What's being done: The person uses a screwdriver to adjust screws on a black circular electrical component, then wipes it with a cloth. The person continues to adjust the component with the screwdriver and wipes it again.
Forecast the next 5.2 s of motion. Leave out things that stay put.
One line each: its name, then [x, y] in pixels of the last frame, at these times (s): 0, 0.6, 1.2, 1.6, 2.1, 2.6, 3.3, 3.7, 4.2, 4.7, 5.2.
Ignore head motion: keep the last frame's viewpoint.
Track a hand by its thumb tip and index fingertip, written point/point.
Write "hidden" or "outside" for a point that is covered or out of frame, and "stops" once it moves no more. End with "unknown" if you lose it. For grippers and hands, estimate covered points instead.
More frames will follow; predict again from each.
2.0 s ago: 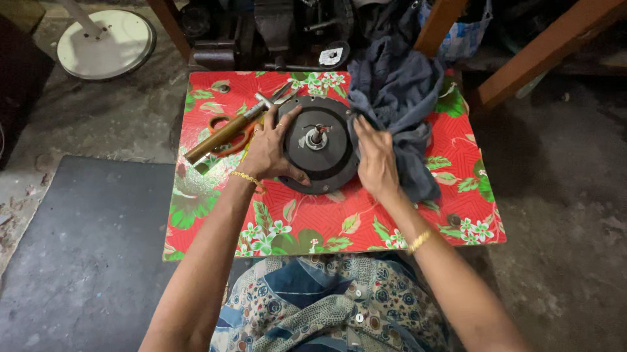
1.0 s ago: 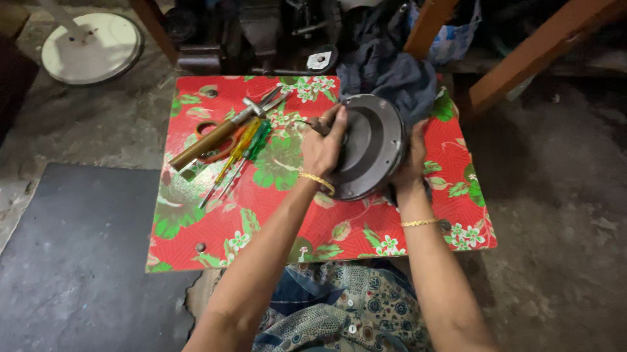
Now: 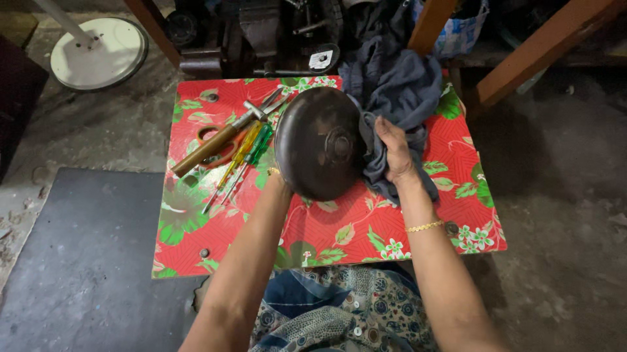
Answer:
black round fan motor: [319, 144] [315, 146] [312, 142] [299, 139] [311, 128] [307, 141] [304, 147] [316, 146] [321, 137] [326, 123] [327, 126]
blue-grey cloth: [394, 100] [391, 103] [378, 112] [379, 116] [375, 117] [382, 106] [379, 108] [390, 111] [382, 123] [369, 127] [379, 124]
left hand: [318, 136]/[313, 113] [300, 129]/[310, 115] [289, 157]/[288, 140] [290, 166]/[294, 151] [290, 155]/[292, 140] [309, 165]/[298, 137] [307, 174]/[287, 144] [310, 140]/[283, 145] [329, 88]/[310, 83] [334, 88]/[313, 81] [334, 84]/[314, 78]
right hand: [379, 120]/[362, 119] [350, 142]/[353, 130] [398, 94]/[401, 90] [313, 113]/[313, 83] [306, 182]/[300, 153] [295, 91]/[287, 88] [295, 74]/[303, 87] [342, 89]/[338, 99] [338, 166]/[352, 143] [281, 150]/[270, 135] [326, 185]/[308, 168]

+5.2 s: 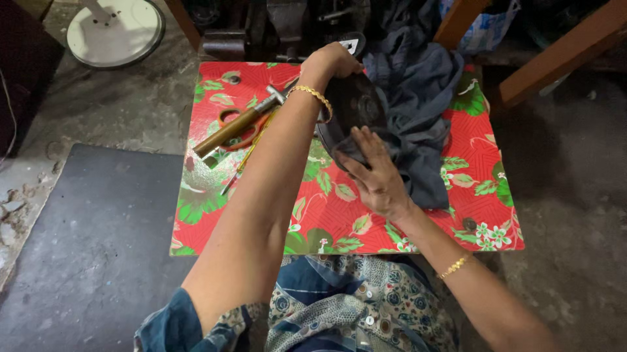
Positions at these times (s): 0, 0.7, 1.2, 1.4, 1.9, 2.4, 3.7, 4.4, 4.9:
black round fan motor: [351, 112] [334, 121] [337, 141] [347, 124] [356, 131] [351, 155] [353, 151] [362, 134] [366, 137]
blue-grey cloth: [413, 112] [411, 109] [429, 92] [432, 68] [436, 74] [429, 72] stops
left hand: [362, 69]/[341, 62] [349, 90]/[322, 77] [337, 145]/[298, 126] [350, 153]/[308, 119] [362, 153]/[334, 114] [363, 172]/[347, 140] [336, 185]/[314, 143] [373, 162]/[344, 122] [378, 162]/[355, 123]
right hand: [351, 172]/[336, 153] [368, 149]/[377, 130] [366, 83]/[365, 97] [391, 75]/[375, 77] [392, 81]/[373, 84] [379, 116]/[367, 104] [417, 92]/[383, 116] [398, 78]/[382, 97] [404, 81]/[389, 112]

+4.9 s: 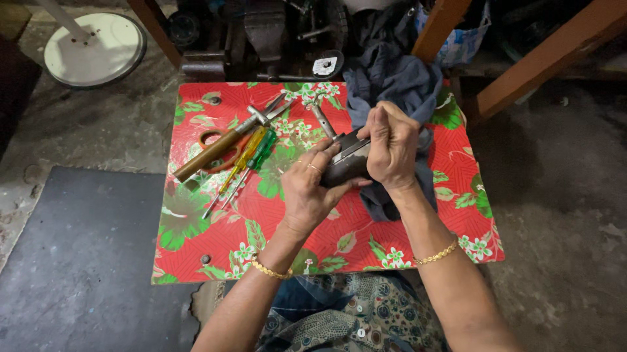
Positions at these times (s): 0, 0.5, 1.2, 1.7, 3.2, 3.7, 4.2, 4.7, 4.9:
black round fan motor: [348, 159] [346, 159] [341, 149] [347, 144] [328, 150] [326, 142] [334, 143] [330, 133] [330, 130]
left hand: [361, 183]/[336, 145] [360, 181]/[332, 142] [319, 139]/[315, 141] [321, 114]/[319, 131] [262, 125]/[285, 140] [270, 102]/[287, 120] [322, 116]/[311, 128] [320, 91]/[311, 107] [322, 86]/[311, 103]
right hand: [380, 108]/[369, 134] [376, 106]/[366, 133] [384, 102]/[370, 128] [390, 101]/[378, 122] [379, 101]/[366, 128] [380, 105]/[363, 125] [365, 106]/[354, 127] [358, 87]/[352, 111] [357, 80]/[351, 104]

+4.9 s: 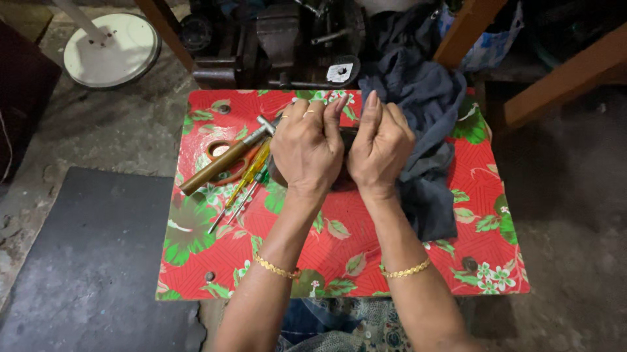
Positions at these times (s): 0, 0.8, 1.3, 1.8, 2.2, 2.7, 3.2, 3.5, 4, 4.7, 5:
black round fan motor: [345, 152] [340, 168] [337, 166] [340, 160] [341, 170] [341, 179] [340, 157] [338, 164] [334, 172] [331, 190] [341, 197]
left hand: [336, 104]/[324, 122] [275, 129]/[289, 144] [278, 137]/[295, 153] [299, 120]/[300, 140] [284, 155]/[270, 148] [300, 173]/[305, 168] [299, 157]/[289, 154] [296, 174]/[276, 173] [304, 135]/[288, 135] [311, 131]/[294, 143] [328, 130]/[310, 152]
right hand: [375, 98]/[368, 122] [407, 139]/[387, 155] [389, 130]/[378, 146] [389, 103]/[387, 132] [396, 130]/[396, 151] [392, 162]/[385, 163] [380, 128]/[385, 130] [368, 123]/[370, 124] [356, 110]/[364, 126] [371, 138]/[371, 158] [350, 125]/[363, 142]

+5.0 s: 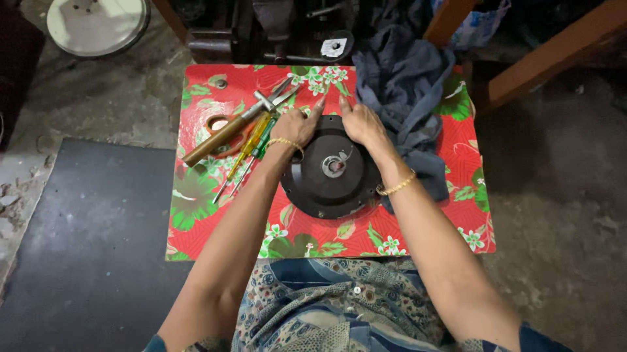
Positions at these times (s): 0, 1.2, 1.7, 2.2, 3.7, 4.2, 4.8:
green-handled screwdriver: [257, 152] [257, 152] [257, 152] [260, 124] [293, 97] [286, 95] [287, 95]
left hand: [321, 101]/[302, 124] [321, 130]/[299, 149] [315, 135]/[302, 127] [314, 140]/[310, 127] [315, 129]/[317, 128] stops
right hand: [342, 97]/[354, 115] [348, 100]/[361, 115] [283, 132]/[272, 132] [286, 123]/[270, 108] [331, 88]/[332, 82] [329, 90]/[327, 83] [330, 99]/[324, 89]

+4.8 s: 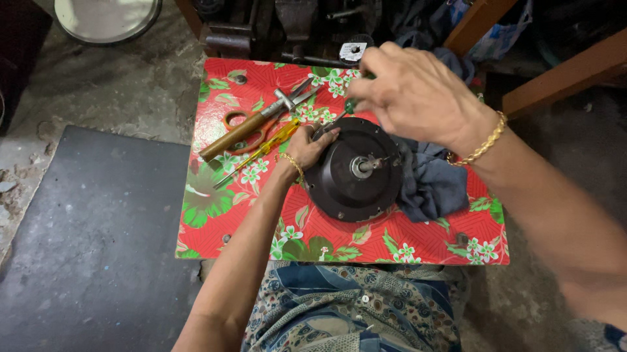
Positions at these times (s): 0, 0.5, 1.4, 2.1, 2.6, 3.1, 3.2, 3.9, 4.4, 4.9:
green-handled screwdriver: [351, 107] [347, 112] [342, 119] [389, 93] [411, 105] [409, 116] [405, 118] [401, 117] [401, 118] [388, 119]
left hand: [336, 133]/[333, 135] [349, 156]/[333, 135] [350, 158]/[323, 137] [345, 158]/[314, 127] [343, 119]/[316, 124] [362, 122]/[332, 129] [362, 122]/[341, 123] [358, 116]/[323, 130] stops
right hand: [367, 108]/[361, 97] [356, 124]/[361, 116] [351, 126]/[357, 113] [400, 100]/[398, 80] [419, 108]/[415, 90] [411, 116]/[418, 104] [407, 116]/[414, 103] stops

